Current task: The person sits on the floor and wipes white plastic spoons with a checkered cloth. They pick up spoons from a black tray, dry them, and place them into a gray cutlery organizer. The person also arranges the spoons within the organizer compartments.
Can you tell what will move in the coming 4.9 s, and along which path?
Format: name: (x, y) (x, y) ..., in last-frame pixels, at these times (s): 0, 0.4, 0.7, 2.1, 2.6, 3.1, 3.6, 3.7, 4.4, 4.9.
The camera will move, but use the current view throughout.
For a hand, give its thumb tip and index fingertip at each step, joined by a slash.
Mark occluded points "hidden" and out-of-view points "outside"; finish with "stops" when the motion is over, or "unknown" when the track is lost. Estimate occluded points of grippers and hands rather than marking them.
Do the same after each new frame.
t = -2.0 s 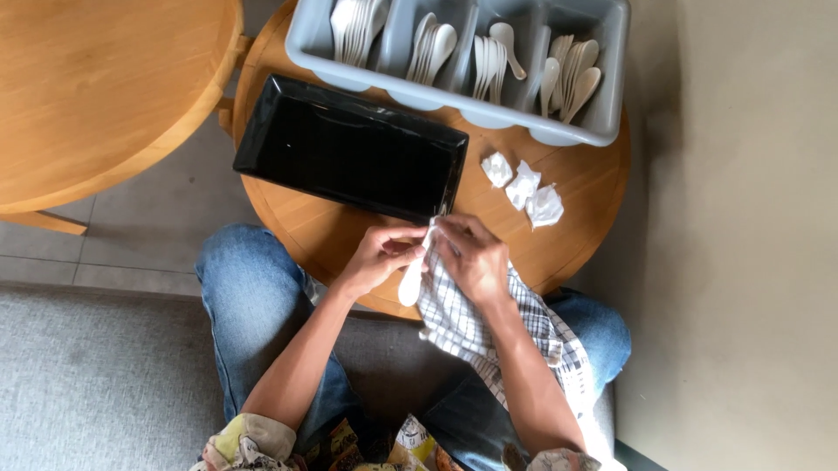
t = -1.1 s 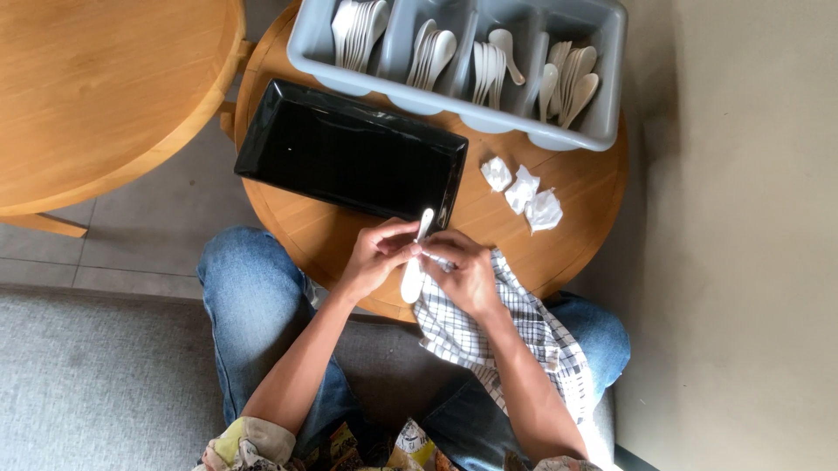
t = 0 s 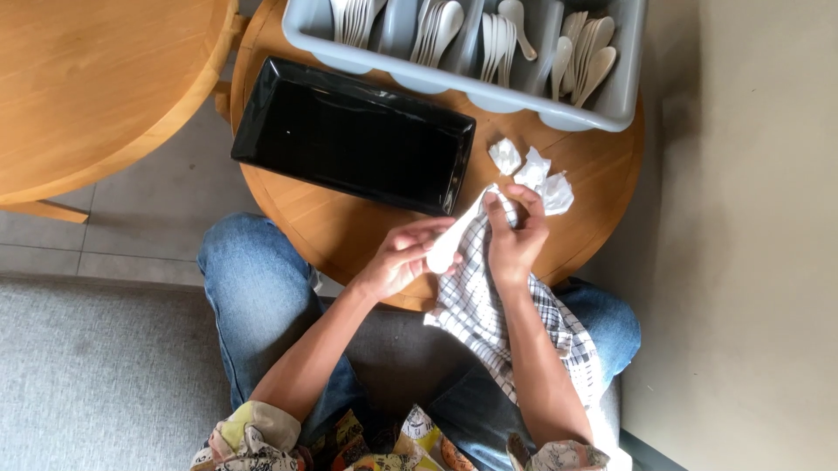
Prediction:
white plastic soup spoon: (458, 230) (443, 214) (444, 226) (452, 231) (445, 226) (439, 221) (437, 218) (438, 228) (441, 218) (422, 231)
left hand: (434, 246)/(454, 219) (420, 234)/(433, 212) (424, 242)/(438, 216) (429, 251)/(445, 226) (420, 241)/(436, 220) (413, 231)/(433, 213) (417, 234)/(430, 211) (417, 242)/(430, 217) (425, 249)/(433, 214) (419, 244)/(431, 215)
right hand: (484, 196)/(500, 187) (423, 243)/(426, 230) (458, 219)/(464, 210) (448, 238)/(461, 235) (499, 203)/(498, 208) (497, 195)/(504, 201) (438, 223)/(441, 217) (472, 202)/(472, 200) (470, 215)/(466, 207) (436, 229)/(438, 213)

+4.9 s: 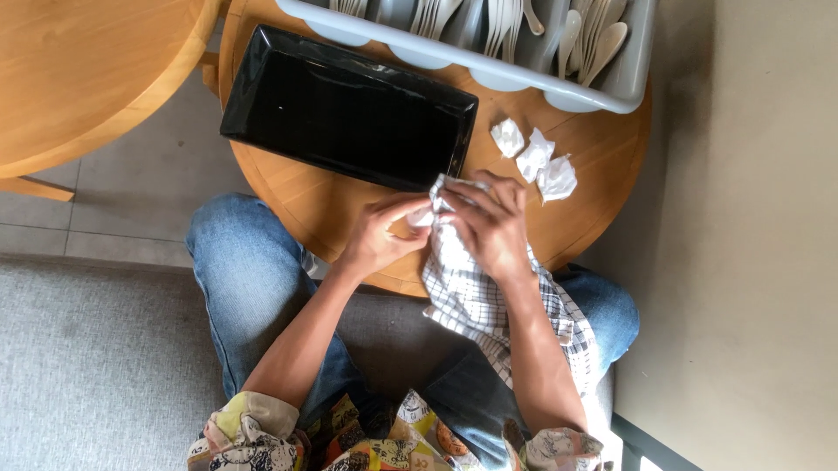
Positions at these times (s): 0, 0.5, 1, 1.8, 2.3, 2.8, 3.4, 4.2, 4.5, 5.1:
white plastic soup spoon: (424, 216) (426, 201) (404, 189) (414, 200) (403, 195) (398, 188) (416, 203) (422, 218) (419, 214) (413, 205)
checkered cloth: (490, 298) (493, 304) (495, 294) (484, 307) (481, 303) (478, 302) (479, 307) (504, 311) (490, 310) (501, 308)
left hand: (421, 229)/(434, 199) (423, 209)/(415, 169) (395, 185)/(379, 159) (410, 211)/(398, 163) (392, 202)/(389, 157) (376, 189)/(372, 147) (414, 216)/(411, 170) (430, 241)/(434, 194) (426, 239)/(433, 196) (422, 224)/(423, 183)
right hand: (439, 214)/(442, 197) (451, 208)/(455, 204) (424, 214)/(432, 211) (423, 217)/(418, 198) (426, 241)/(426, 210) (434, 226)/(435, 214) (438, 206)/(436, 223) (429, 226)/(422, 203) (430, 226)/(425, 204) (431, 230)/(424, 222)

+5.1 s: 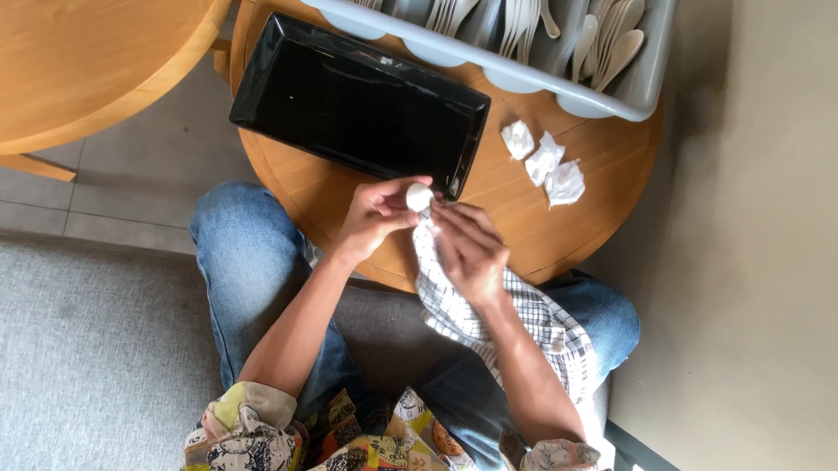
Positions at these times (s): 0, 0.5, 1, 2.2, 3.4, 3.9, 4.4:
checkered cloth: (504, 310) (485, 309) (506, 312) (488, 313) (482, 313) (484, 308) (487, 304)
left hand: (428, 223)/(431, 181) (443, 230)/(435, 218) (434, 228)/(432, 188) (397, 196)/(395, 155) (398, 204)/(393, 154) (406, 202)/(398, 155) (433, 217)/(422, 173)
right hand: (437, 228)/(431, 220) (437, 228)/(429, 206) (431, 225)/(426, 207) (426, 226)/(420, 216) (438, 221)/(438, 216) (449, 211)/(445, 225) (473, 216)/(466, 233)

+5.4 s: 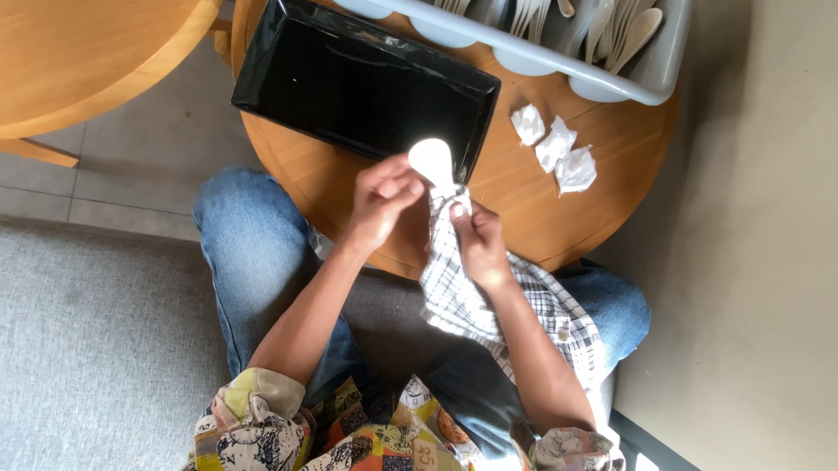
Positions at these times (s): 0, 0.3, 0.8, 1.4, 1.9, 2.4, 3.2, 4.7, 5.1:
white plastic soup spoon: (440, 174) (423, 180) (456, 200) (454, 192) (425, 226) (434, 208) (415, 228) hidden (431, 234)
checkered cloth: (487, 301) (485, 303) (494, 289) (500, 275) (495, 295) (492, 297) (491, 299) (492, 294) (493, 308)
left hand: (425, 185)/(422, 157) (435, 192)/(444, 174) (458, 220)/(464, 220) (450, 213)/(452, 194) (446, 229)/(444, 237) (434, 215)/(437, 200) (436, 219)/(437, 231) (454, 241)/(463, 241) (446, 240)/(433, 244)
right hand: (445, 207)/(436, 236) (421, 208)/(421, 242) (495, 184)/(509, 183) (539, 195)/(534, 189) (467, 190)/(471, 228) (449, 197)/(461, 166) (435, 221)/(453, 224) (502, 185)/(501, 219) (452, 209)/(460, 238)

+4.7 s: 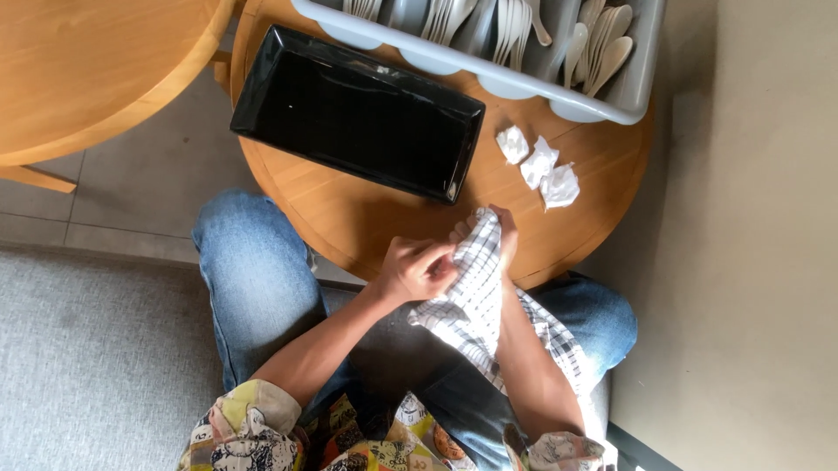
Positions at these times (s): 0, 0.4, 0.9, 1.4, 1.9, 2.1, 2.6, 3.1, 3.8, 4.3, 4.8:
white plastic soup spoon: hidden (423, 250) hidden hidden hidden (450, 224) (464, 229) (443, 230) (439, 228) (424, 203) (390, 183)
checkered cloth: (484, 307) (485, 321) (487, 304) (483, 322) (488, 297) (500, 287) (478, 302) (475, 305) (478, 302) (482, 311) (477, 314)
left hand: (446, 257)/(454, 257) (438, 256)/(425, 261) (455, 261)/(464, 254) (430, 259)/(427, 261) (458, 256)/(466, 253) (434, 232)/(442, 226) (448, 228)/(455, 232) (450, 216)/(458, 235) (447, 222)/(453, 217) (427, 206)/(434, 207) (382, 181)/(389, 171)
right hand: (490, 202)/(490, 234) (443, 226)/(452, 254) (495, 197)/(490, 231) (447, 232)/(452, 258) (513, 207)/(503, 244) (562, 197)/(532, 221) (536, 217)/(494, 208) (438, 227)/(477, 190) (469, 210)/(468, 191) (422, 229)/(423, 212) (421, 246)/(423, 232)

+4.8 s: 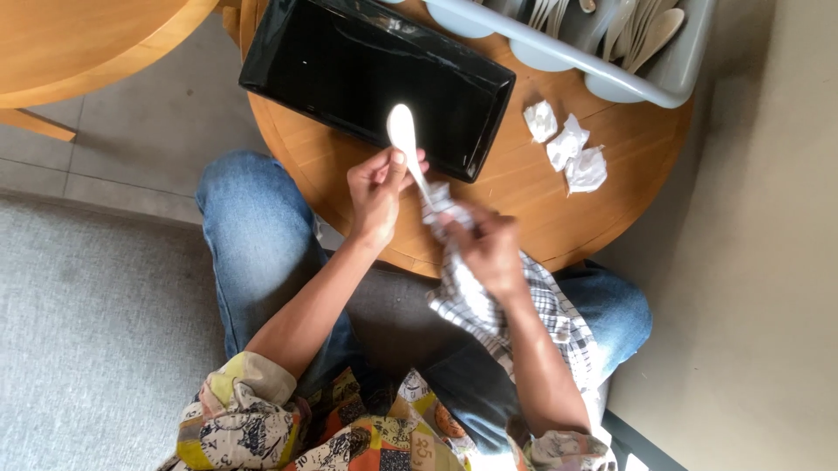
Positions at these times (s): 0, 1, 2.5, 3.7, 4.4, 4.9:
white plastic soup spoon: (410, 153) (434, 176) outside outside outside outside
checkered cloth: (495, 298) (478, 297) (477, 230) stops
left hand: (401, 150)/(410, 140) (441, 174)/(446, 192) (387, 107)/(399, 100) (393, 132)/(402, 127) stops
right hand: (439, 223)/(442, 208) (439, 211)/(428, 224) outside outside outside outside

